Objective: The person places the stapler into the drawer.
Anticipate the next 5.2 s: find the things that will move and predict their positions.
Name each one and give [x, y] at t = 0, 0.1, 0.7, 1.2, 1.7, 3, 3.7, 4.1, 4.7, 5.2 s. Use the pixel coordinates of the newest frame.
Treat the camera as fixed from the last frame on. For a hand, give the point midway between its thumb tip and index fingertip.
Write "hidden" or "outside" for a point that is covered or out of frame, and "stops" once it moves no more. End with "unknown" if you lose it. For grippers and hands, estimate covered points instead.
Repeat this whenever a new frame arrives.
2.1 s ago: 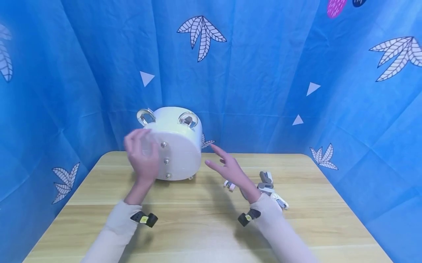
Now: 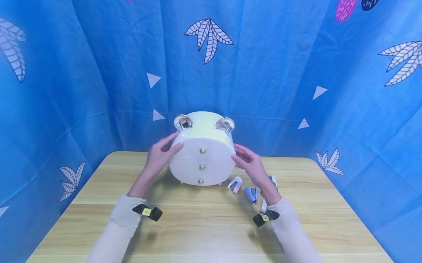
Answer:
white arched drawer: [202, 148] [203, 148] [202, 148] [202, 148] [206, 146] [201, 171] stops
left hand: [176, 138] [177, 138] [175, 129] [178, 127] stops
right hand: [232, 151] [232, 151] [230, 152] [201, 152] [203, 150] [198, 178] [234, 170] [240, 173] [232, 185] [230, 186]

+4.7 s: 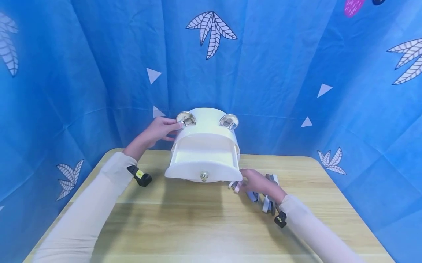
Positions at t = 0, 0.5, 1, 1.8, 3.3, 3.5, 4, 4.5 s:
pink and white mini stapler: [235, 186] [237, 186] [243, 184] [242, 139] [196, 153] stops
right hand: [233, 185] [232, 186] [237, 184] [237, 143] [194, 152] [200, 145] [235, 153] [252, 185]

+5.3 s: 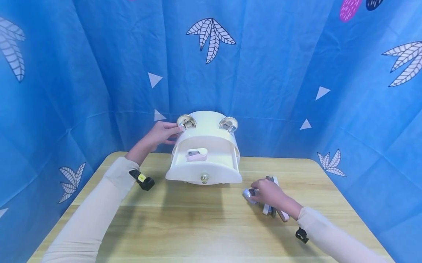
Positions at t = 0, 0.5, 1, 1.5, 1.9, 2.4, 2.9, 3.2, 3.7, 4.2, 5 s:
blue mini stapler: [250, 196] [247, 195] [247, 194] [254, 173] [252, 148] [233, 148] [223, 152] [223, 154] stops
right hand: [248, 197] [244, 195] [243, 197] [252, 175] [248, 150] [228, 150] [220, 157] [218, 157] [219, 157] [221, 153] [213, 188]

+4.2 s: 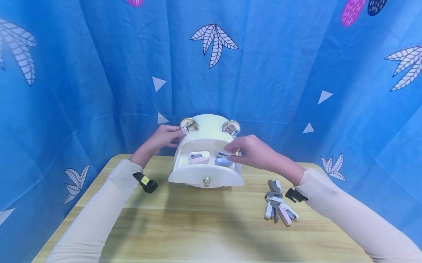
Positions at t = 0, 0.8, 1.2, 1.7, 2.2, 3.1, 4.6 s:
white arched drawer: [206, 177] [206, 177] [206, 177] [207, 176] [207, 171] [209, 155] [209, 150]
right hand: [224, 156] [216, 191] [205, 190] [201, 188] [202, 181] [204, 163] [209, 171]

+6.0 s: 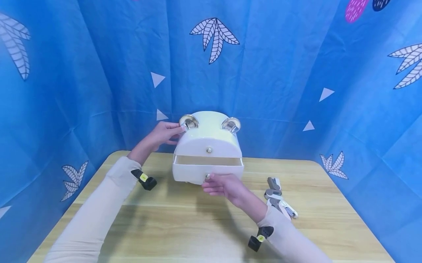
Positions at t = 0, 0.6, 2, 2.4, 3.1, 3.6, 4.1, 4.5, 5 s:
white rectangular drawer: [208, 175] [206, 184] [207, 189] stops
gray and white mini stapler: [274, 183] [274, 183] [274, 183] [274, 183] [272, 183] [266, 181] [263, 180] [262, 171] [255, 151]
right hand: [204, 179] [202, 192] [249, 160] [269, 168] [273, 186] [267, 184] [264, 180] [262, 171] [254, 152]

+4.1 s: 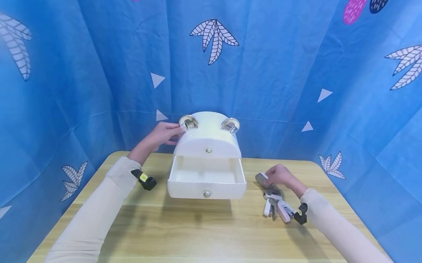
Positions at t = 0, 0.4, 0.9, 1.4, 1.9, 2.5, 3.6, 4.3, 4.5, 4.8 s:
gray and white mini stapler: [262, 180] [261, 171] [254, 152] [234, 165] [226, 175] [223, 176] stops
right hand: [263, 180] [261, 170] [253, 152] [235, 165] [229, 174] [225, 176] [211, 176] [206, 204] [203, 203] [201, 202]

